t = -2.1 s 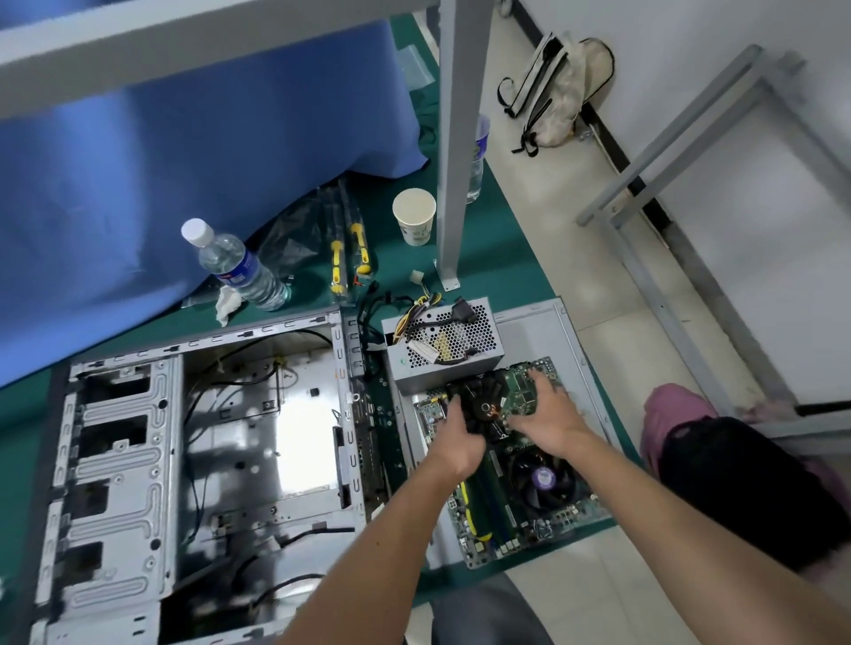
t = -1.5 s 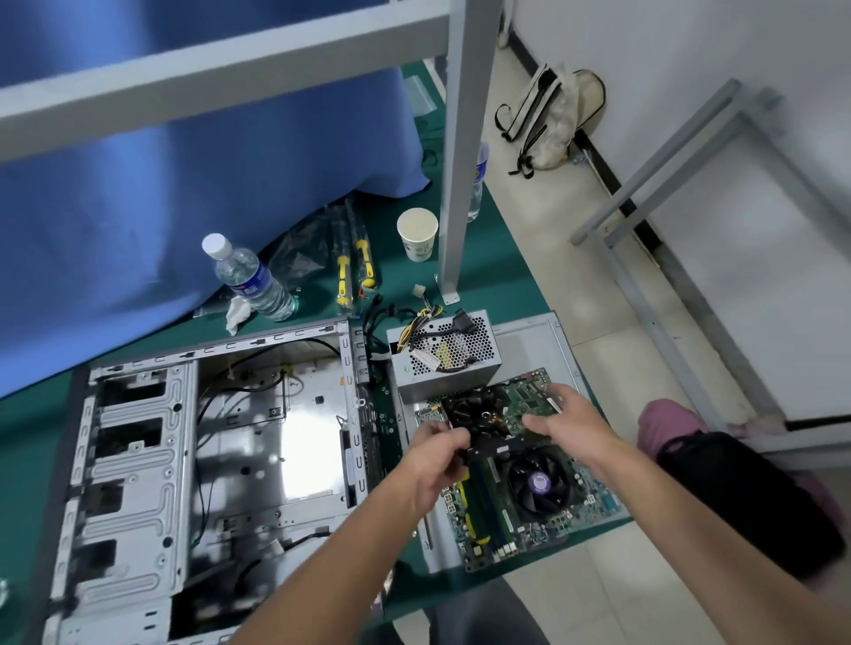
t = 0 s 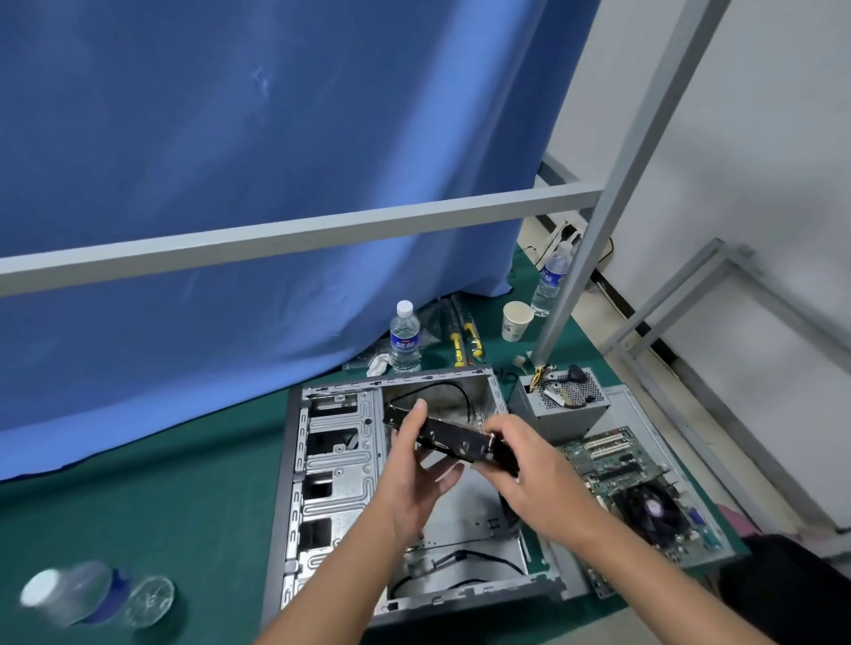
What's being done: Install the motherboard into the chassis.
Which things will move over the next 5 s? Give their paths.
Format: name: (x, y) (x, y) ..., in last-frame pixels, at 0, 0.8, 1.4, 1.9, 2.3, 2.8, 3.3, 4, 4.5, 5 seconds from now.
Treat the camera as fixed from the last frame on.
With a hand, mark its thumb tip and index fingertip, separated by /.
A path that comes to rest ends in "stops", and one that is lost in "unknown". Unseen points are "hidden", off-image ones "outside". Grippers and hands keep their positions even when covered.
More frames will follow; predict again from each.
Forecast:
hard drive with green circuit board: (452, 439) (507, 428) (470, 439) (460, 416) (430, 413) (414, 419) (401, 416) (372, 421) (346, 430) (347, 430)
left hand: (435, 406)/(439, 416) (460, 416)/(456, 434) (422, 430)/(431, 447) (332, 445)/(313, 424) (318, 432)/(301, 402) (317, 435)/(302, 399) (318, 433)/(301, 399) (321, 433)/(302, 400) (312, 443)/(300, 402) (312, 445)/(302, 402)
right hand: (477, 464)/(481, 442) (539, 422)/(528, 429) (495, 438)/(488, 443) (479, 432)/(494, 380) (455, 424)/(471, 385) (437, 430)/(446, 395) (424, 424)/(430, 386) (391, 425)/(397, 391) (381, 422)/(382, 397) (381, 424)/(384, 398)

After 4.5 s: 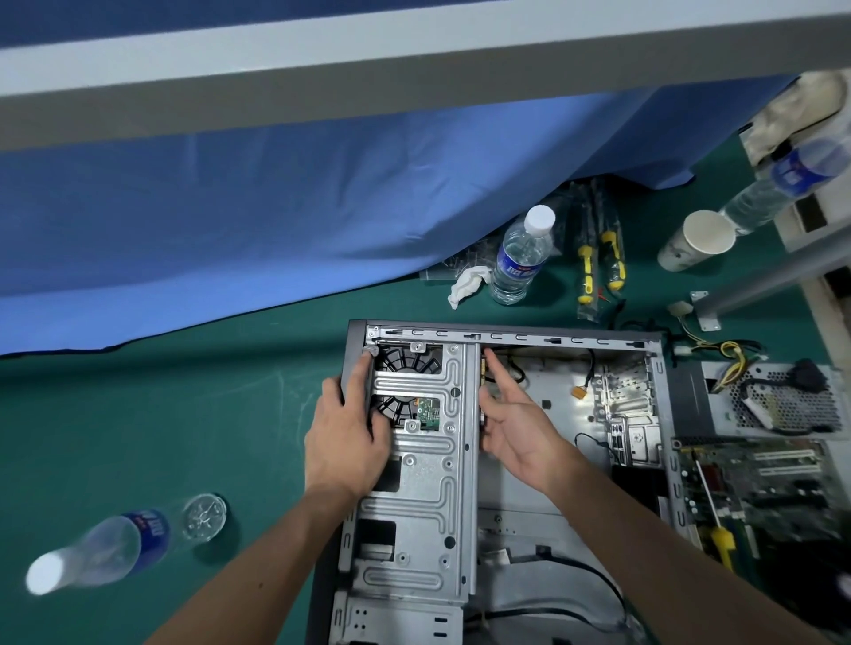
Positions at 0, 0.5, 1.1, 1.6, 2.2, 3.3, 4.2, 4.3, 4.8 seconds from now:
yellow and green screwdriver: (721, 536) (721, 536) (721, 536) (721, 536) (721, 536) (705, 526) (648, 553) (661, 556) (707, 528)
left hand: (376, 409)/(363, 351) (376, 412)/(365, 350) (376, 413)/(365, 351) (375, 413)/(365, 350) (378, 410)/(367, 351) (501, 526)/(480, 464) (505, 528)/(483, 471) (505, 528)/(482, 470) (511, 537)/(489, 475)
right hand: (472, 391)/(477, 351) (472, 393)/(479, 353) (470, 392)/(478, 351) (473, 392)/(479, 353) (510, 419)/(516, 376) (728, 573)/(742, 557) (653, 574)/(651, 582) (664, 574)/(667, 583) (694, 557)/(704, 574)

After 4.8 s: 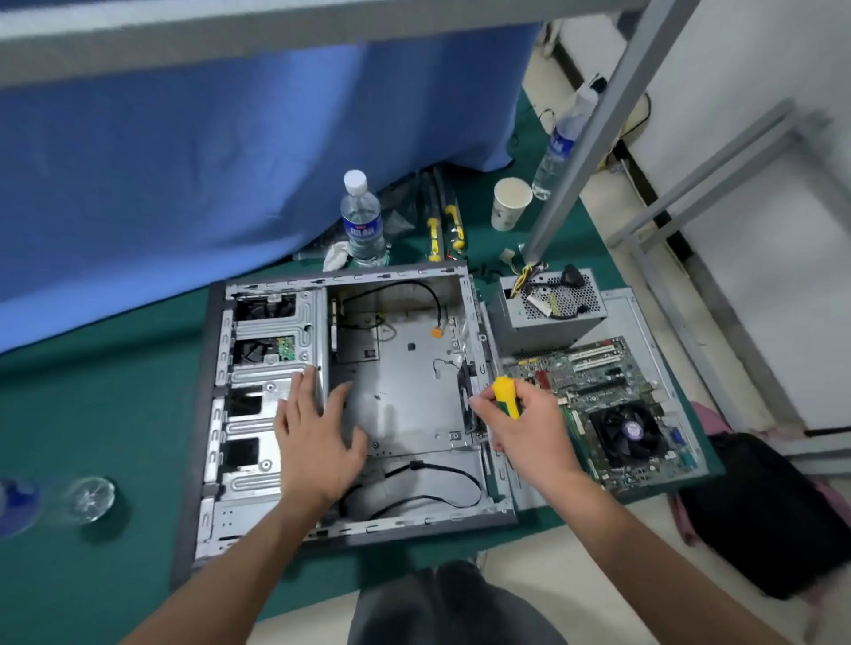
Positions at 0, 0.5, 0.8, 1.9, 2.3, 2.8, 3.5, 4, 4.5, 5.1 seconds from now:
yellow and green screwdriver: (505, 391) (396, 386) (376, 377) (398, 432) (352, 419) (302, 324) (269, 299) (260, 300) (259, 306) (253, 309)
small screw: (473, 400) (372, 414) (355, 393) (308, 409) (284, 411) (283, 369) hidden hidden hidden hidden
left hand: (358, 427)/(345, 391) (368, 420)/(374, 405) (353, 402)/(359, 395) (303, 418)/(309, 408) (280, 412)/(284, 405) (290, 373)/(287, 373) (306, 357)/(306, 358) (305, 359)/(304, 361) (258, 341)/(268, 304) (258, 345)/(270, 320)
right hand: (475, 396)/(481, 405) (368, 396)/(372, 408) (353, 386)/(359, 409) (393, 436)/(415, 434) (378, 430)/(356, 394) (334, 296)/(344, 286) (275, 290)/(272, 261) (263, 290)/(254, 259) (234, 271)/(275, 256) (264, 292)/(260, 273)

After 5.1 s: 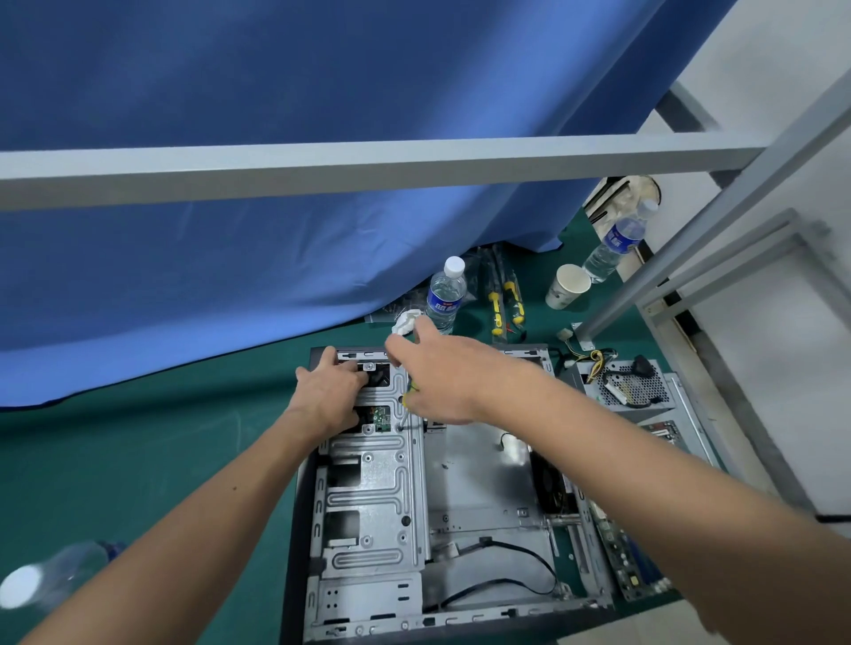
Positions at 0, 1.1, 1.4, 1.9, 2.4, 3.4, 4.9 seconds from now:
right hand: (409, 379)/(402, 359) (393, 363)/(407, 359) (422, 383)/(401, 365) (426, 379)/(402, 366) (423, 374)/(400, 364) (413, 375)/(413, 364) (412, 365)/(411, 355)

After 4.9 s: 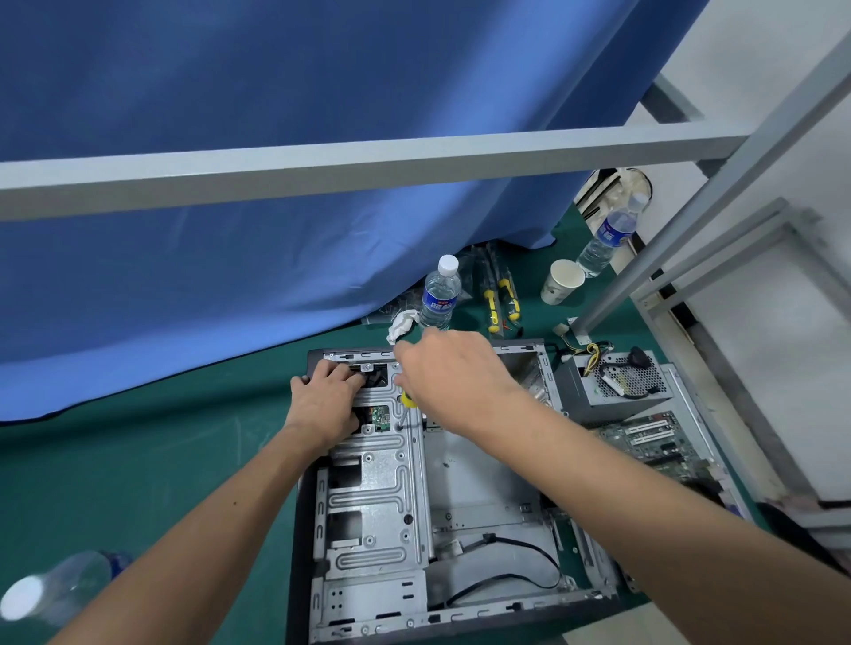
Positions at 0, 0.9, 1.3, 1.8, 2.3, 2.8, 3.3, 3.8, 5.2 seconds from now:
yellow and green screwdriver: (408, 399) (449, 373) (468, 360) (642, 456) (601, 527) (580, 536) (603, 529) (615, 450) (533, 492)
small screw: hidden hidden hidden hidden hidden hidden hidden (584, 457) (447, 441)
left hand: (357, 409)/(362, 374) (341, 411)/(358, 368) (360, 424)/(352, 388) (455, 474)/(416, 425) (448, 479)/(412, 425) (447, 477)/(413, 424) (449, 478)/(413, 424) (455, 475)/(412, 423) (440, 450)/(444, 434)
right hand: (408, 362)/(407, 352) (398, 385)/(401, 375) (491, 352)/(500, 347) (628, 494)/(628, 492) (585, 548)/(591, 555) (570, 548)/(575, 553) (585, 528)/(590, 545) (584, 462)/(584, 459) (509, 489)/(548, 516)

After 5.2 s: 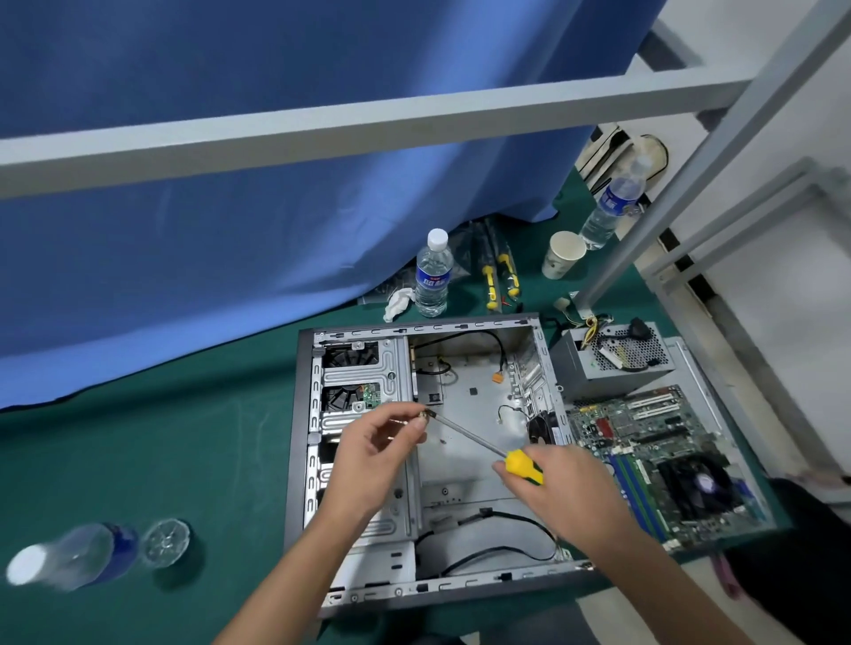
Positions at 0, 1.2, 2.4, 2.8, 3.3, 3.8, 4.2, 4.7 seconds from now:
yellow and green screwdriver: (519, 464) (495, 459) (371, 305) (360, 300) (345, 302) (349, 299) (351, 302) (347, 305)
small screw: (428, 414) (404, 435) (356, 348) (360, 344) (360, 345) (360, 346) (360, 345) hidden
left hand: (421, 423)/(426, 407) (399, 433)/(406, 428) (353, 351)/(351, 350) (357, 342)/(355, 343) (353, 341)/(351, 341) (350, 347)/(349, 344) (355, 343)/(353, 344) (352, 363)/(348, 350)
right hand: (494, 460)/(533, 487) (492, 457)/(513, 464) (378, 290)/(362, 274) (361, 288)/(342, 270) (369, 281)/(328, 286) (382, 273)/(342, 277) (379, 276)/(340, 278) (338, 273)/(347, 271)

